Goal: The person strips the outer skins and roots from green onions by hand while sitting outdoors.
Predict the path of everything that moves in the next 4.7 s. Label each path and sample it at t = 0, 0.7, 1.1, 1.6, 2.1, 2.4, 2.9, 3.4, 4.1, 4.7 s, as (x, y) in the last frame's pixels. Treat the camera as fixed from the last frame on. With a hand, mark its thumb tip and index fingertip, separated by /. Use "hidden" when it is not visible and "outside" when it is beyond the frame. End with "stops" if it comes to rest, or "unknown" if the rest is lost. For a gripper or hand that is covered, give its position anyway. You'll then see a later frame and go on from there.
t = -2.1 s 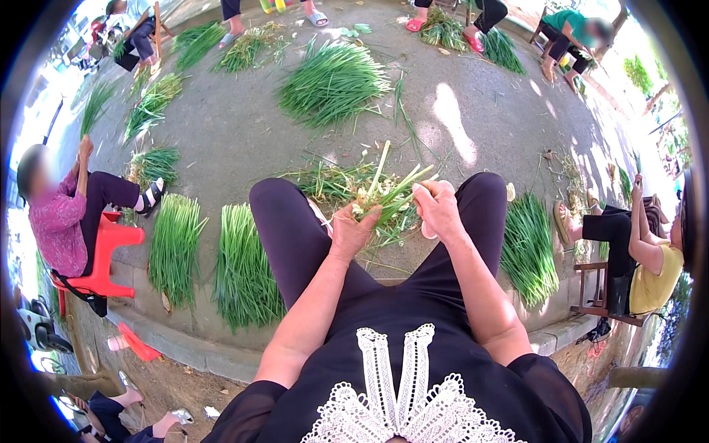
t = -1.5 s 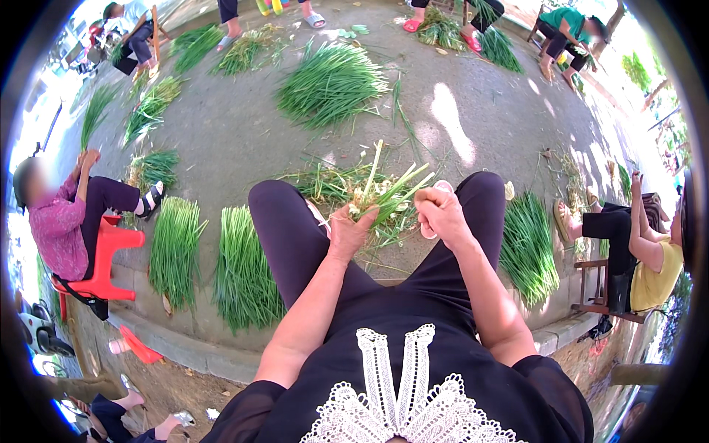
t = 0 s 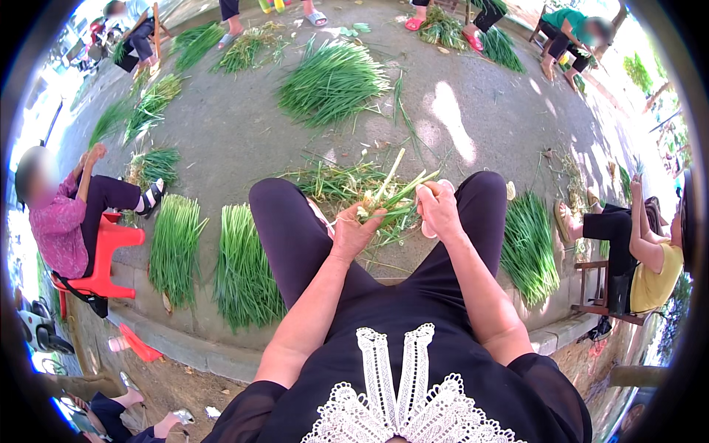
bunch of green onions: (381, 198) (380, 199) (374, 199) (383, 200) (371, 197) (370, 195) (379, 193) (377, 194) (364, 199) (359, 203)
left hand: (382, 213)/(380, 208) (381, 214)/(380, 208) (379, 212)/(379, 206) (384, 214)/(381, 208) (379, 209)/(373, 203) (373, 203)/(370, 204) (382, 201)/(383, 203) (380, 205)/(377, 206) (369, 204)/(369, 206) (365, 208)/(364, 210)
right hand: (420, 187)/(419, 203) (424, 191)/(419, 199) (412, 201)/(410, 206) (426, 179)/(421, 188) (409, 193)/(412, 211) (413, 197)/(414, 209) (447, 173)/(439, 183) (432, 180)/(427, 190) (459, 171)/(453, 170) (426, 176)/(424, 189)

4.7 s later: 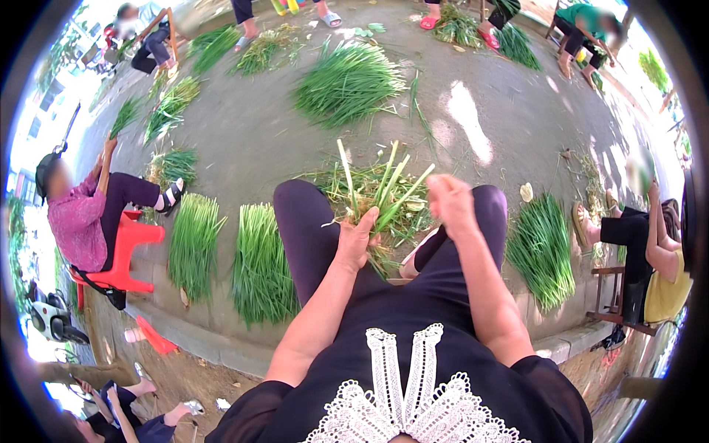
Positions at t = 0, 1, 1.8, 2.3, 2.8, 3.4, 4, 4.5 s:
bunch of green onions: (369, 204) (355, 196) stops
single green onion: (410, 192) (423, 198) (426, 206) (419, 217) (423, 215) (412, 221) (409, 220) (434, 209)
left hand: (374, 210)/(374, 211) (362, 201)/(365, 204) (361, 204)/(370, 212) (363, 205)/(370, 213) (373, 211)/(377, 214) stops
right hand: (436, 178)/(434, 191) (446, 174)/(432, 180) (408, 175)/(404, 182) (398, 195)/(396, 204) (407, 190)/(408, 205) (390, 205)/(396, 211) (390, 212)/(389, 213) (416, 191)/(419, 199)

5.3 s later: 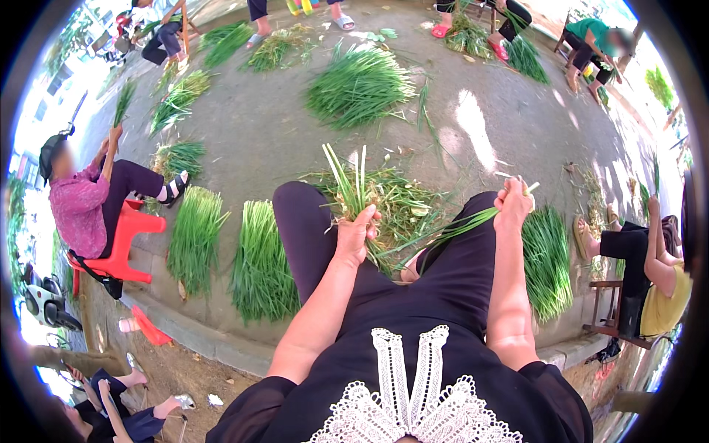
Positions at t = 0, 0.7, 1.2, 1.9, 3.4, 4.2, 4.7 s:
single green onion: (495, 210) (422, 229) (452, 217) (436, 224) (445, 221) (424, 229) (428, 228)
right hand: (508, 178)/(507, 176) (400, 210)/(404, 222) (438, 191)/(434, 193) (419, 202)/(423, 212) (434, 194)/(430, 198) (404, 207)/(407, 221) (412, 206)/(415, 215)

